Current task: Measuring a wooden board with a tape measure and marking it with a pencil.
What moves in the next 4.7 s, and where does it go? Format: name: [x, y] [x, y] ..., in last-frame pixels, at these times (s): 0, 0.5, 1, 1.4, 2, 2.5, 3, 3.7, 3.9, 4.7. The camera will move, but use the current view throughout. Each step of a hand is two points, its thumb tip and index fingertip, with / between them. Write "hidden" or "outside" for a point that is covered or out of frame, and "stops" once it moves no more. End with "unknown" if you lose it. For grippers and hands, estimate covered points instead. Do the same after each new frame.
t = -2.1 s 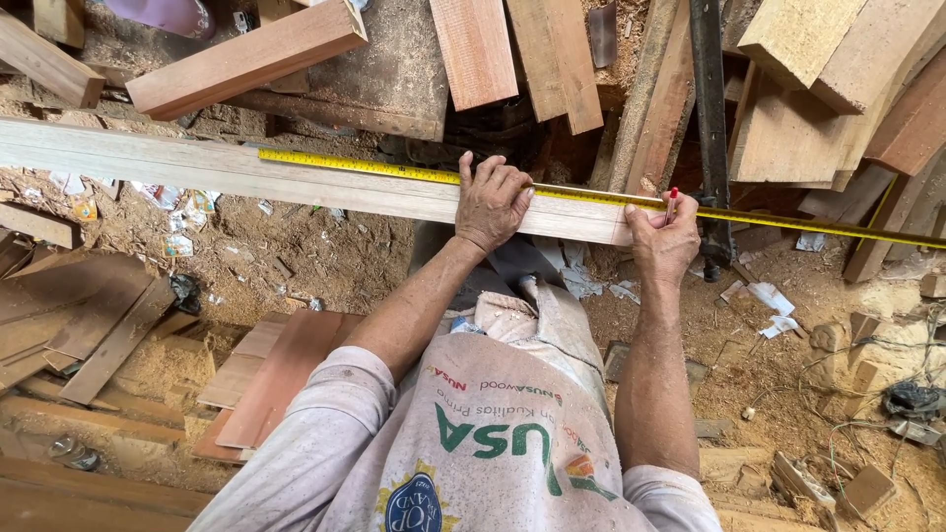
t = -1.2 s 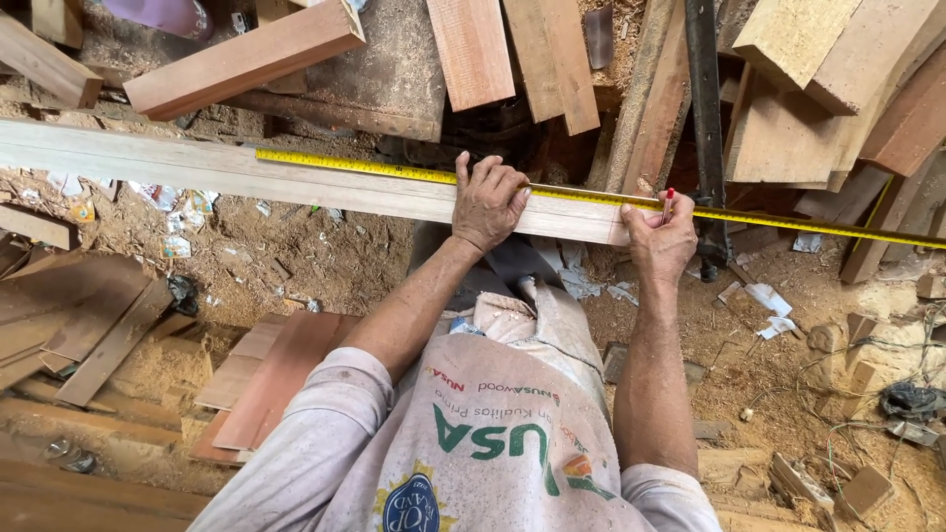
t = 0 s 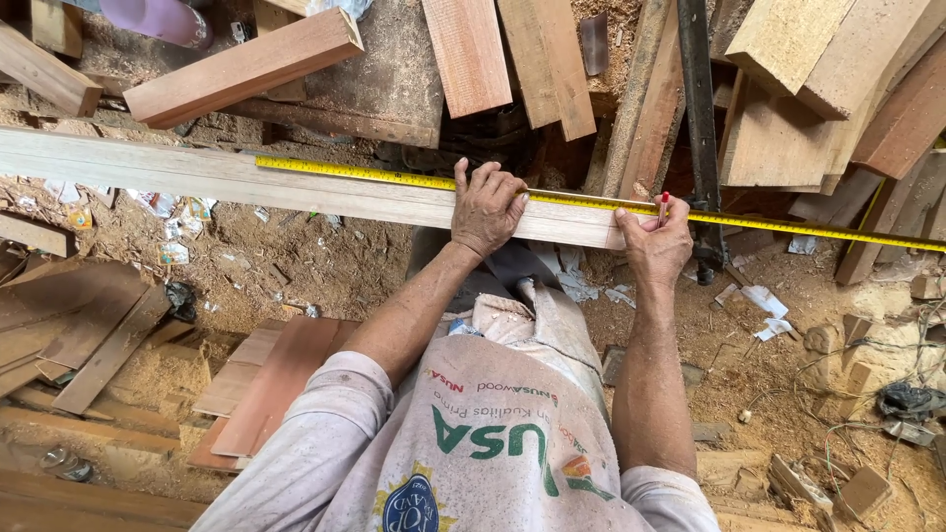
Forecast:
yellow tape measure: [591, 204] [591, 203] [592, 204] [589, 204] [580, 201] [581, 201] [582, 202] [582, 203] [585, 204] [617, 207]

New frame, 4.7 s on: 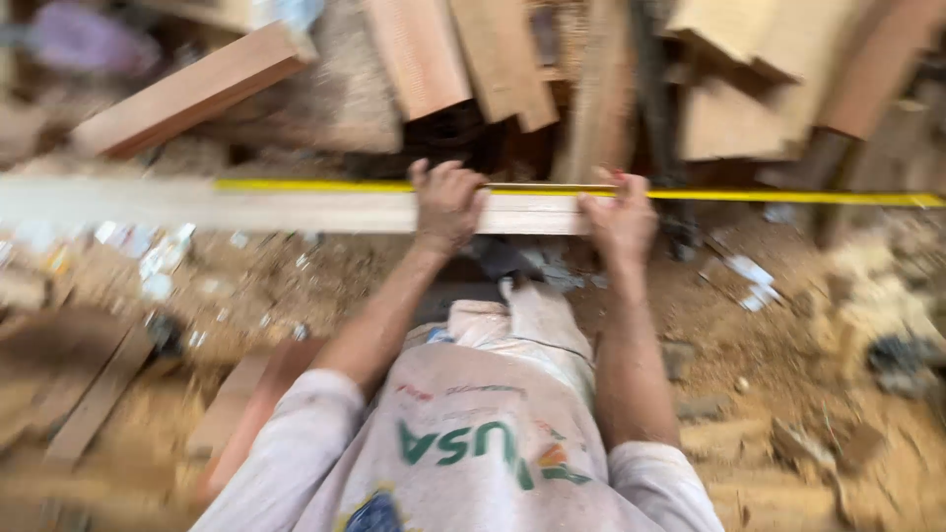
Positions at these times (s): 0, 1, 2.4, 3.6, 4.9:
yellow tape measure: [576, 192] [564, 198] [550, 185] stops

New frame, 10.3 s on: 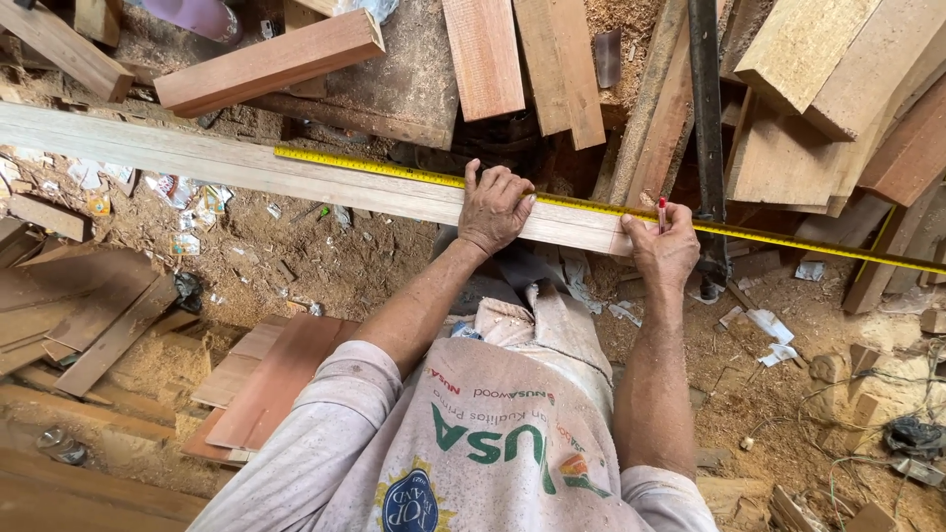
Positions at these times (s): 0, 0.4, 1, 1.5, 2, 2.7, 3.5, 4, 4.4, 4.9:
yellow tape measure: [597, 207] [597, 206] [593, 203] [592, 205] [570, 203] [552, 204] [571, 207] [598, 211] [574, 208] [578, 210]
red-tipped pencil: [662, 213] [660, 213] [662, 212] [661, 213] [676, 208] [694, 215] [686, 209] [684, 210] [629, 210] [676, 218]
left hand: [534, 196]/[529, 189] [536, 194]/[530, 189] [536, 193]/[530, 188] [535, 194]/[528, 188] [497, 188]/[487, 177] [383, 172]/[350, 146] [381, 174]/[348, 156] [387, 172]/[353, 153] [450, 185]/[439, 173] [461, 187]/[449, 179]
right hand: [625, 221]/[655, 209] [628, 220]/[657, 207] [628, 219]/[657, 207] [628, 218]/[658, 207] [648, 215]/[668, 213] [668, 221]/[681, 217] [661, 222]/[670, 215] [661, 221]/[671, 214] [616, 219]/[622, 216] [652, 222]/[666, 218]

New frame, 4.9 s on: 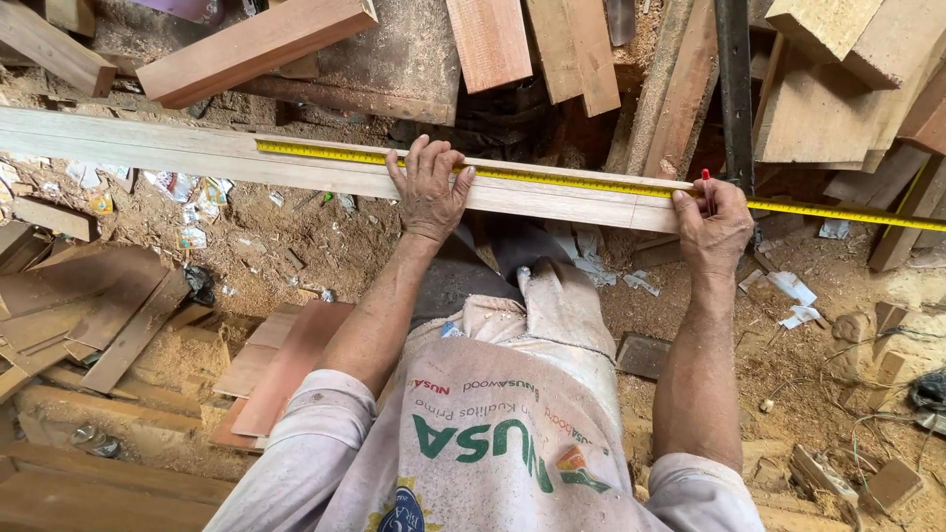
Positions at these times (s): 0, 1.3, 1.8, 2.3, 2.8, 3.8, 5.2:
yellow tape measure: [599, 185] [587, 182] [581, 180] [585, 182] [584, 182] [581, 179] [562, 174]
red-tipped pencil: [707, 186] [712, 188] [714, 188] [714, 189] [719, 189] [723, 189] [726, 186]

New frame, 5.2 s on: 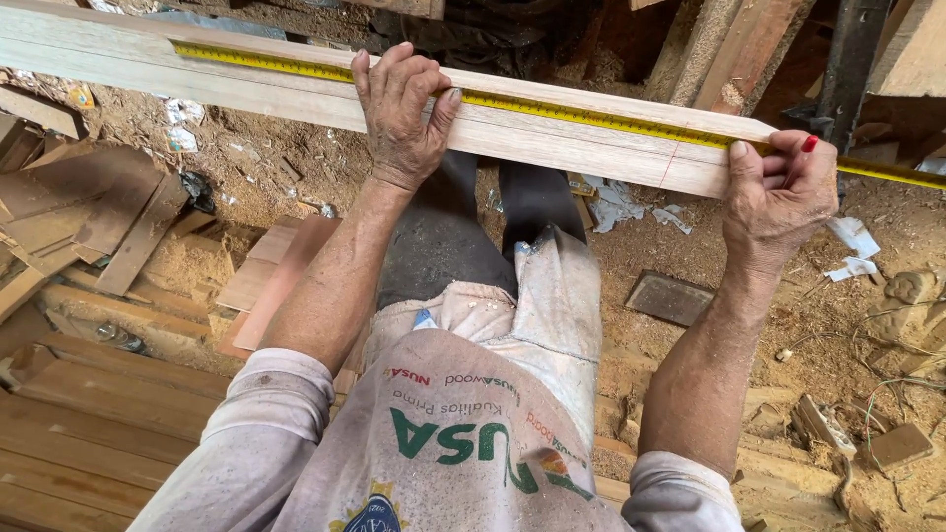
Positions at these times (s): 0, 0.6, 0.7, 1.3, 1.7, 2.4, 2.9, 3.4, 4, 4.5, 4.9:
yellow tape measure: [569, 115] [562, 111] [564, 111] [565, 112] [567, 114] [571, 116] [569, 115] [401, 163] [232, 127] [64, 55] outside
red-tipped pencil: [806, 149] [806, 149] [807, 150] [806, 149] [805, 150] [767, 146] [774, 136] [594, 138] [293, 145] [107, 61] [10, 26]
left hand: [455, 88]/[445, 87] [455, 88]/[445, 84] [455, 86]/[445, 85] [456, 88]/[446, 85] [456, 89]/[445, 86] [453, 87]/[443, 85] [451, 89]/[447, 88] [330, 164]/[326, 161] [71, 329]/[83, 308] [31, 431]/[41, 427] outside
right hand: [742, 143]/[770, 144] [743, 140]/[771, 143] [744, 141]/[772, 144] [743, 144]/[771, 144] [743, 144]/[770, 144] [720, 141]/[752, 135] [739, 142]/[770, 135] [562, 131]/[571, 135] [279, 152]/[301, 163] [111, 74]/[135, 80] [13, 37]/[35, 37]

